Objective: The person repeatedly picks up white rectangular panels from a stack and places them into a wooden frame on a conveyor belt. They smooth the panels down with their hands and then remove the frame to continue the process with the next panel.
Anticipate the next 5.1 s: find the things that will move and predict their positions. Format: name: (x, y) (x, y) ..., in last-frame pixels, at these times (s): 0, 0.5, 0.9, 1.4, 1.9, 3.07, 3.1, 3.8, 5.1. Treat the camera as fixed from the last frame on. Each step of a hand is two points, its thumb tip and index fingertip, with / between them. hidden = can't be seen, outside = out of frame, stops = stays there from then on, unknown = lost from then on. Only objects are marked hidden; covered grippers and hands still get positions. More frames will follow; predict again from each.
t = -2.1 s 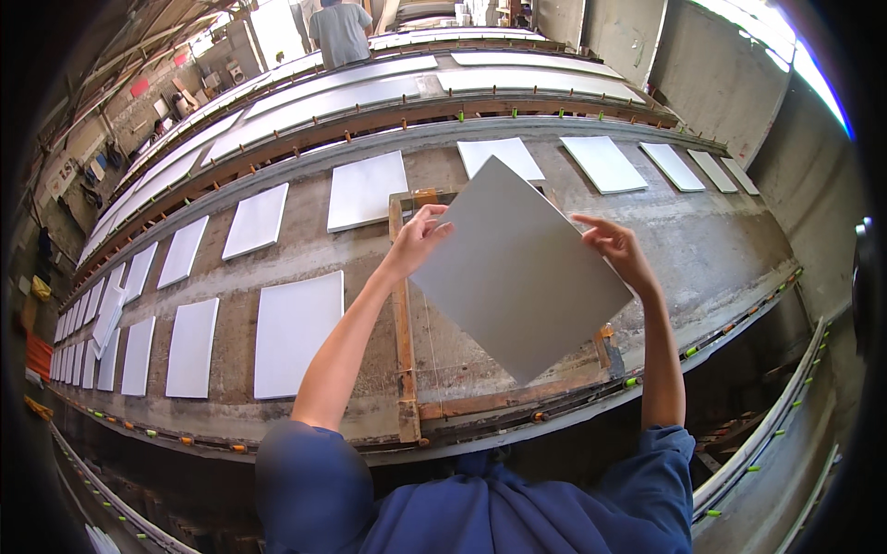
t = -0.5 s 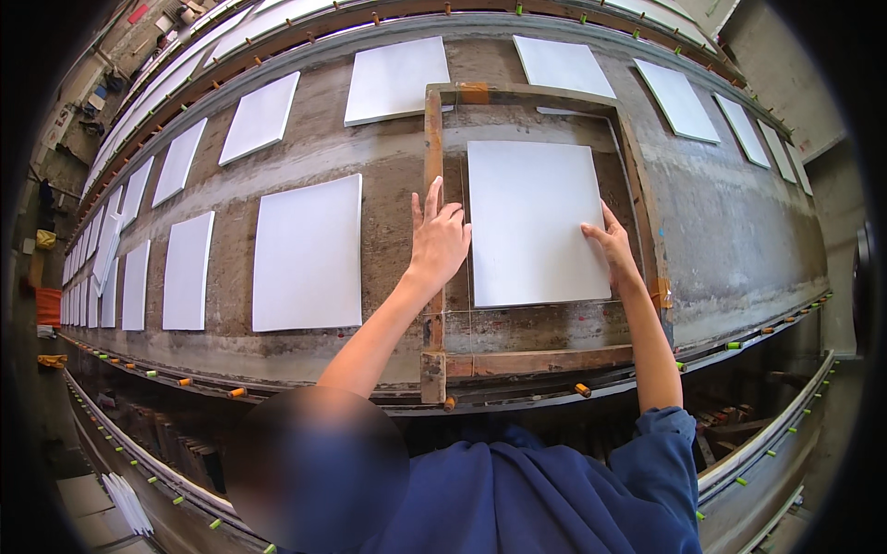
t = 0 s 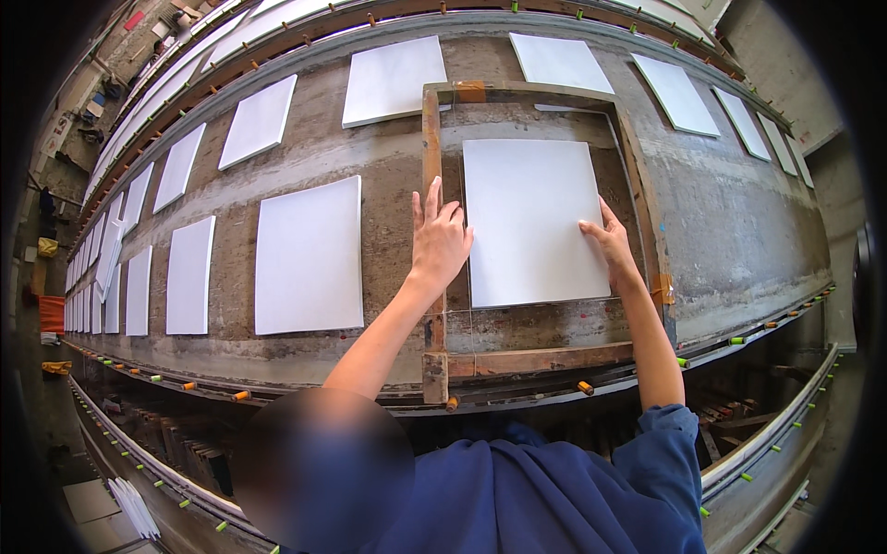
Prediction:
wooden frame: (543, 229) (543, 229) (543, 229) (543, 229) (543, 229) (543, 229) (543, 229) (543, 229) (622, 196)
left hand: (470, 231)/(457, 215) (467, 234)/(460, 220) (464, 234)/(462, 226) (456, 237)/(458, 216) (481, 244)/(486, 207) (529, 259)/(499, 203) (533, 267)/(504, 209) (524, 188)/(511, 151) (499, 197)/(515, 138)
right hand: (581, 225)/(592, 197) (578, 228)/(589, 199) (572, 226)/(595, 199) (569, 233)/(596, 209) (562, 231)/(581, 198) (551, 246)/(563, 208) (550, 251)/(560, 212) (531, 163)/(537, 139) (705, 227)/(719, 182)

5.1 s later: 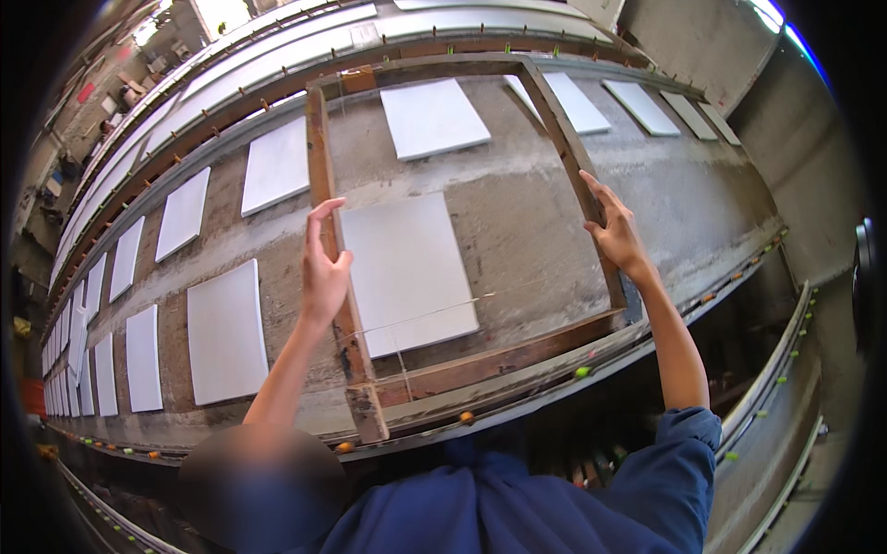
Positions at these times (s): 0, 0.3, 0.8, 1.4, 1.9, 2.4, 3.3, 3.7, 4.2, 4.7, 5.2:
wooden frame: (464, 224) (544, 216) (562, 228) (559, 238) (562, 242) (520, 157) stops
left hand: (346, 257)/(343, 203) (458, 247)/(461, 207) (492, 256)/(492, 232) (488, 260)/(491, 240) (502, 266)/(494, 237) (467, 305)/(451, 282) (277, 485)/(264, 477) (222, 488)/(211, 482) (172, 488)/(166, 483) (143, 463)/(135, 461) (114, 449)/(111, 451)
right hand: (586, 225)/(586, 173) (635, 222)/(638, 181) (642, 228)/(643, 192) (648, 236)/(642, 204) (658, 244)/(641, 212) (612, 254)/(605, 227) (341, 418)/(318, 418) (258, 421)/(235, 418) (176, 424)/(166, 421) (164, 424)/(151, 419) (139, 432)/(124, 419)

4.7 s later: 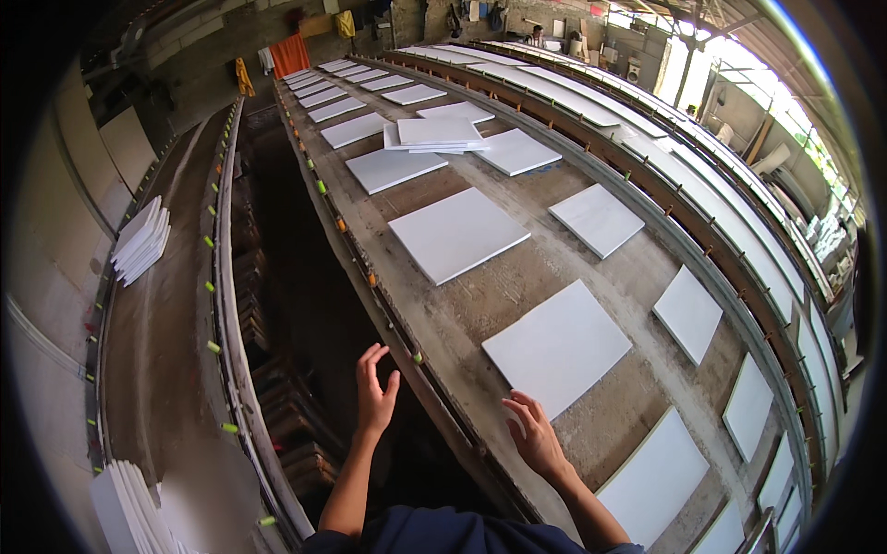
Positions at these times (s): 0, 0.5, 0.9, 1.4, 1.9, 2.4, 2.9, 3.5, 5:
white rectangular panel: (439, 130) (439, 130) (439, 130) (439, 130) (439, 134) (446, 134) (449, 130) (529, 199) outside
left hand: (398, 371)/(387, 349) (360, 273)/(345, 256) (337, 235)/(324, 220) (366, 147)/(372, 141) (413, 159)/(419, 153) (425, 138)/(431, 149) (429, 146)/(420, 138) (480, 201)/(502, 187) (641, 533)/(648, 520)
right hand: (509, 424)/(507, 401) (445, 351)/(448, 315) (433, 300)/(436, 273) (442, 171)/(447, 167) (421, 160)/(442, 168) (428, 154)/(451, 169) (435, 148)/(460, 156) (490, 285)/(544, 281) outside

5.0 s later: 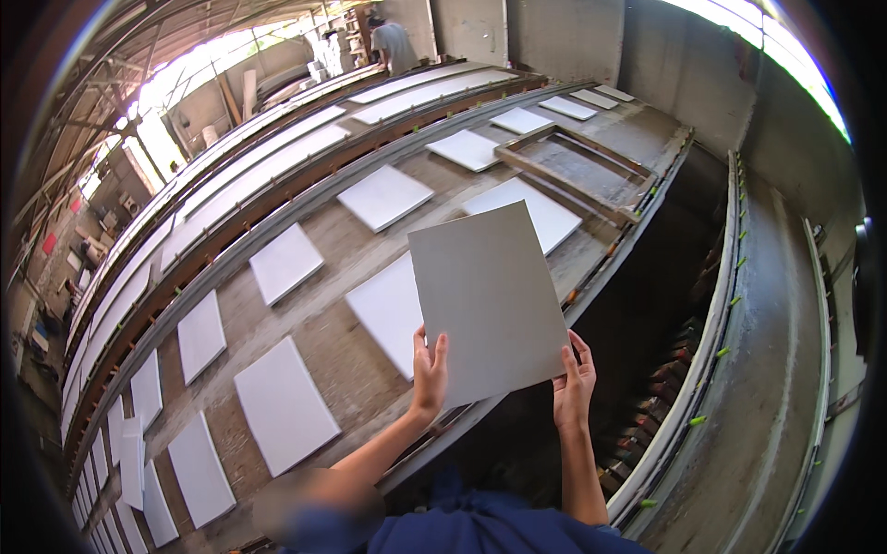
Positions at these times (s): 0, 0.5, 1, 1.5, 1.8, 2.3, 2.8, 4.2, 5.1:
white rectangular panel: (488, 302) (585, 241) (594, 194) (595, 168) (598, 135) (587, 138) (573, 184) (579, 180) (582, 177)
left hand: (443, 335)/(438, 325) (544, 275)/(528, 264) (547, 198)/(530, 187) (551, 168)/(536, 164) (572, 154)/(559, 158) (584, 169)/(569, 171) (564, 198)/(558, 194) (571, 207)/(555, 202) (562, 177)/(542, 166)
right hand: (564, 348)/(567, 332) (605, 312)/(610, 299) (628, 250)/(627, 238) (640, 184)/(629, 177) (647, 145)/(626, 145) (606, 142)/(598, 136) (583, 173)/(577, 168) (584, 177)/(582, 169) (563, 171)/(553, 161)

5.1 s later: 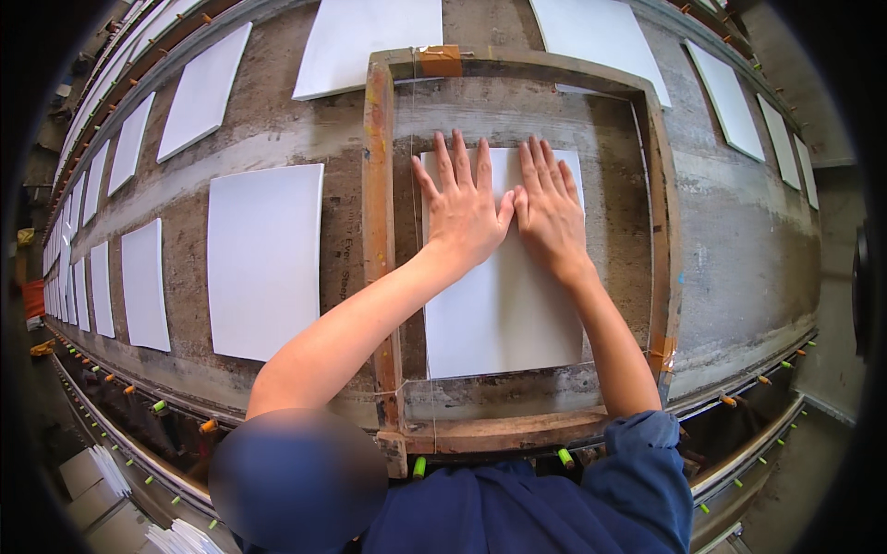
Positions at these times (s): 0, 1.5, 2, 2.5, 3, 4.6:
wooden frame: (523, 252) (542, 229) (699, 223) (687, 238) (677, 236) (691, 158)
left hand: (508, 198)/(481, 143) (385, 292)/(377, 224) (639, 272)/(654, 221) (636, 275)/(655, 239) (653, 279)/(659, 239) (290, 431)/(281, 419)
right hand: (521, 191)/(529, 148) (669, 266)/(691, 239) (756, 270)/(770, 248) (741, 276)/(756, 254) (735, 274)/(754, 253) (406, 378)/(375, 371)

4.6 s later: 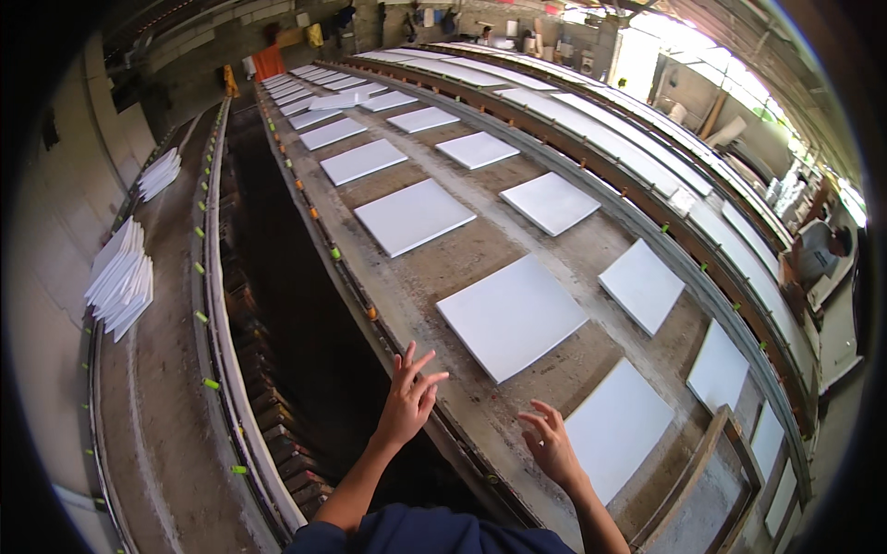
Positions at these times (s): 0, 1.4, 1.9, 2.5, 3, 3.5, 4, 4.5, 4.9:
left hand: (434, 387)/(446, 376) (332, 249)/(328, 229) (307, 195)/(310, 184) (296, 178)/(300, 171) (286, 154)/(290, 150) (285, 144)/(287, 141) (279, 130)/(281, 131) (296, 112)/(300, 112) (312, 117)/(316, 122)
right hand: (523, 437)/(521, 416) (379, 271)/(377, 251) (322, 206)/(321, 195) (329, 197)/(327, 187) (329, 180)/(326, 172) (310, 159)/(308, 152) (321, 134)/(319, 129) (326, 113)/(332, 115) (324, 116)/(324, 121)

